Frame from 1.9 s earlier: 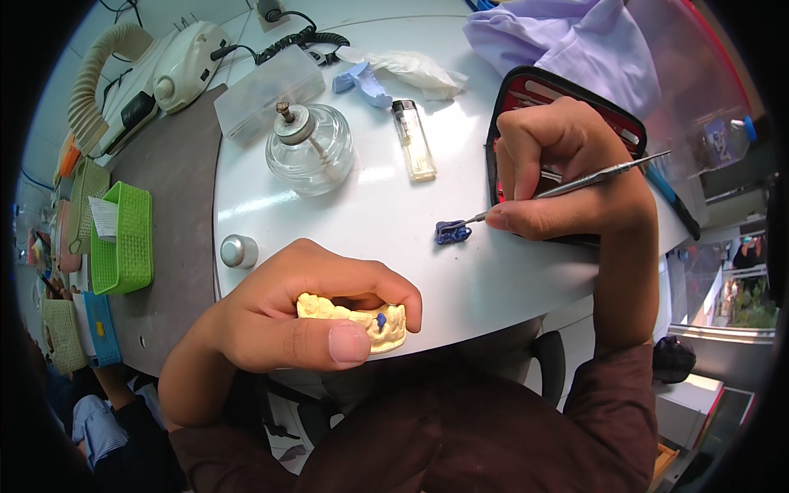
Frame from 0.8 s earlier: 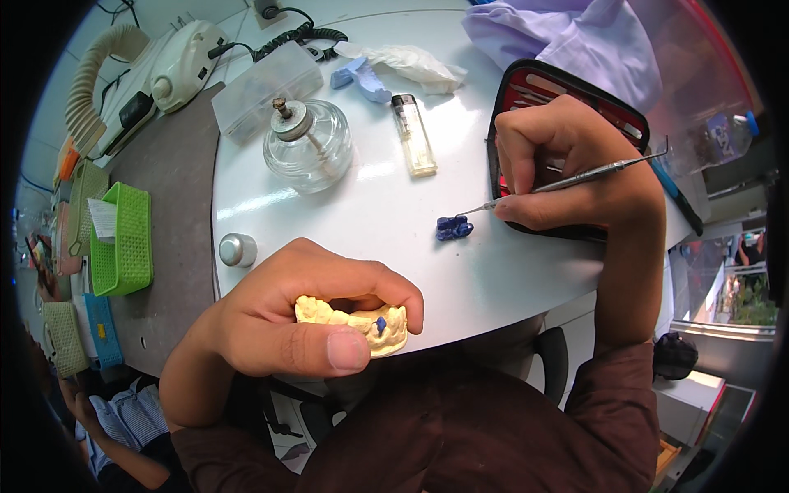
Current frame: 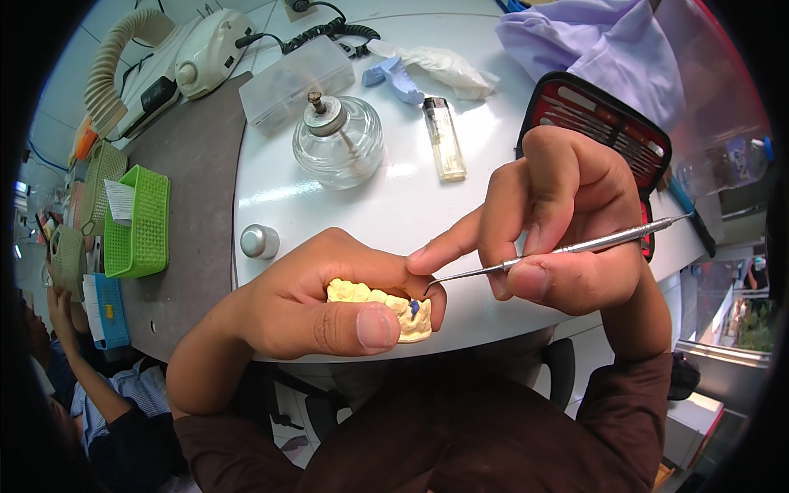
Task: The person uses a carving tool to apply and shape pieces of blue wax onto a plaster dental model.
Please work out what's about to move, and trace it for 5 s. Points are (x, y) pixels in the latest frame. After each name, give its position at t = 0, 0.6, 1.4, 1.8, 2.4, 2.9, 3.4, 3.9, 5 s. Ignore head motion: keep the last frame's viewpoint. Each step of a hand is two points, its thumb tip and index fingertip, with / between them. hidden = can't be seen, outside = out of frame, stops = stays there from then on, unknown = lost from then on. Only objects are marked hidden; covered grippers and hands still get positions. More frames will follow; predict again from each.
yellow plaster dental model: (385, 306) (387, 303) (386, 305) (386, 304) (387, 305) (388, 304) (387, 288) (408, 280) (375, 300)
metal wax carving tool: (561, 253) (558, 260) (558, 268) (558, 268) (557, 269) (558, 270) (655, 178) (613, 117) (433, 119)
left hand: (401, 332)/(433, 323) (405, 330)/(428, 326) (413, 331)/(426, 328) (414, 327)/(427, 329) (415, 328)/(429, 327) (415, 330)/(430, 328) (426, 327)/(444, 320) (454, 304)/(435, 323) (413, 347)/(450, 329)
right hand: (513, 273)/(554, 229) (497, 290)/(547, 243) (492, 293)/(543, 252) (491, 295)/(541, 256) (491, 293)/(540, 258) (496, 294)/(543, 256) (669, 175)/(655, 151) (614, 133)/(567, 51) (483, 151)/(437, 109)

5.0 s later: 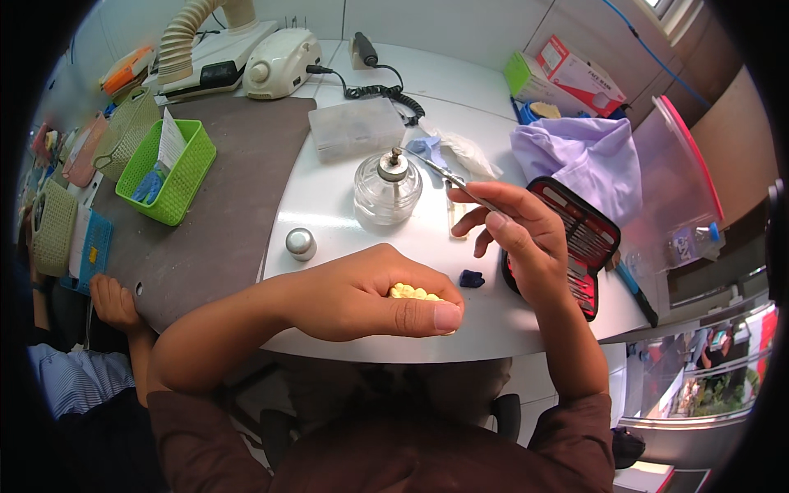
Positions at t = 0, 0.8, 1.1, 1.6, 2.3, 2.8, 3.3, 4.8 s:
yellow plaster dental model: (418, 296) (450, 296) (450, 291) (423, 292) (420, 284) (423, 283) (421, 288) (420, 308)
metal wax carving tool: (469, 192) (481, 177) (476, 176) (472, 199) (551, 319) (513, 341) (561, 332) (528, 292)
left hand: (451, 320)/(458, 328) (489, 291)/(444, 322) (486, 290)/(439, 316) (456, 315)/(458, 311) (456, 297)/(441, 302) (456, 297)/(441, 303) (457, 266)/(439, 305) (441, 251)/(445, 323)
right hand: (496, 219)/(471, 186) (524, 216)/(506, 181) (519, 214)/(499, 178) (489, 229)/(471, 190) (539, 313)/(570, 328) (499, 321)/(520, 343) (550, 322)/(564, 309) (513, 291)/(545, 273)

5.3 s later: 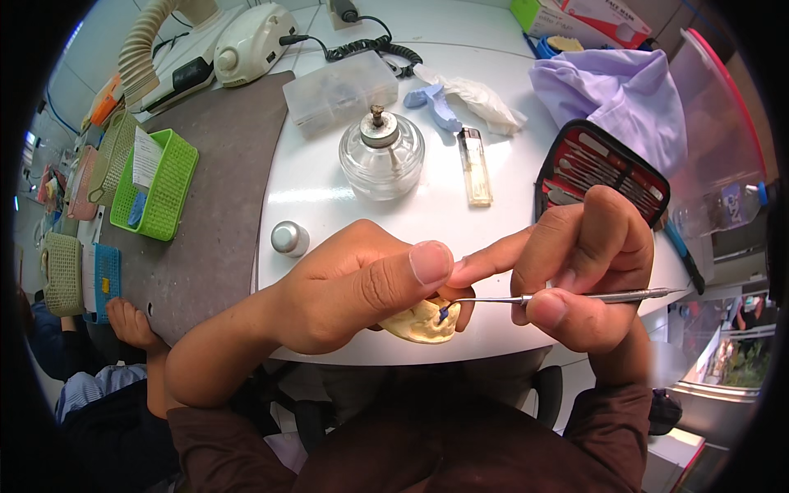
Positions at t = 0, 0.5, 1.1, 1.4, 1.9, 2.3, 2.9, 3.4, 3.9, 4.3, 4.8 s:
yellow plaster dental model: (422, 320) (422, 319) (419, 318) (420, 325) (442, 300) (453, 286) (451, 282) (450, 282) (439, 260) (432, 252) (437, 262)
metal wax carving tool: (568, 298) (567, 297) (588, 251) (530, 175) (493, 172) (500, 177) (499, 175) (505, 176) (571, 327) (554, 328) (579, 328)
left hand: (436, 247)/(451, 325) (439, 248)/(452, 327) (433, 234)/(444, 328) (434, 241)/(441, 334) (435, 309)/(484, 288) (445, 387)/(484, 228) (457, 368)/(484, 229) (454, 362)/(484, 243) (456, 320)/(461, 220) (452, 306)/(461, 212) (450, 322)/(462, 229)
right hand: (537, 297)/(587, 271) (533, 298)/(581, 275) (572, 253)/(603, 220) (506, 187)/(481, 129) (463, 178)/(452, 146) (465, 176)/(447, 147) (467, 177)/(450, 148) (473, 179)/(461, 150) (543, 300)/(575, 316) (535, 301)/(562, 322) (552, 324)/(587, 327)

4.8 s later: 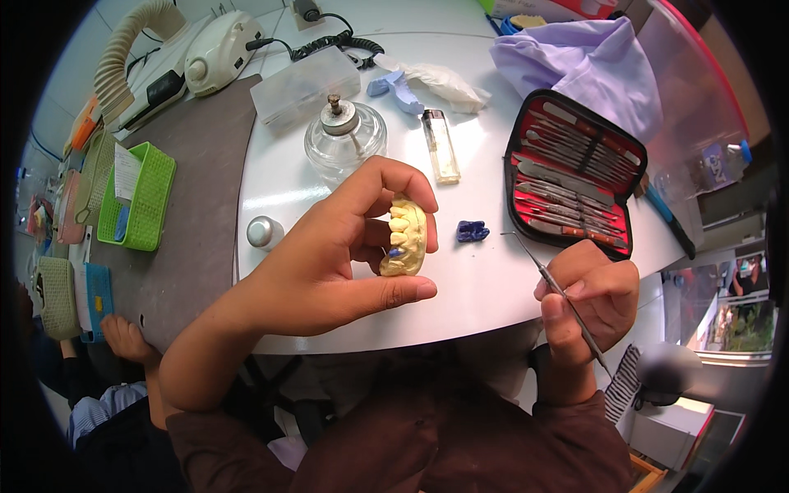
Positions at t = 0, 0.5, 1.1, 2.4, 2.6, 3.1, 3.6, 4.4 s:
yellow plaster dental model: (406, 240) (417, 256) (416, 260) (414, 261) (418, 251) (409, 250) (407, 243) (404, 250)
metal wax carving tool: (561, 297) (518, 318) (504, 318) (564, 282) (623, 120) (460, 117) (455, 142) (541, 301)
left hand: (425, 300)/(427, 206) (431, 308)/(438, 222) (434, 313)/(437, 224) (434, 322)/(435, 228) (432, 315)/(433, 220) (428, 302)/(434, 226) (428, 297)/(427, 219) (422, 303)/(424, 223)
right hand: (533, 295)/(569, 295) (485, 330)/(534, 302) (467, 335)/(521, 308) (537, 315)/(587, 275) (597, 134)/(589, 69) (457, 143)/(440, 106) (443, 157)/(422, 124) (517, 278)/(548, 295)

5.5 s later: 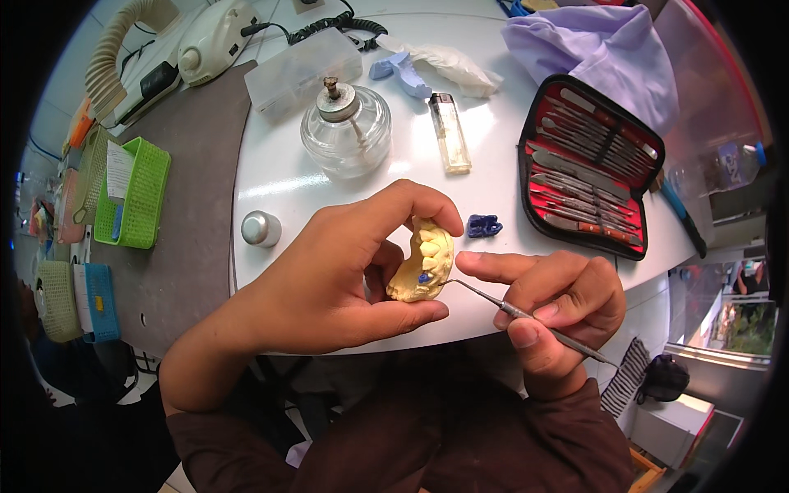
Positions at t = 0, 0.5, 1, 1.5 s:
metal wax carving tool: (535, 323) (519, 325) stops
right hand: (505, 324)/(549, 312) (492, 349)/(545, 317) (484, 342)/(544, 317) (482, 350)/(544, 320)

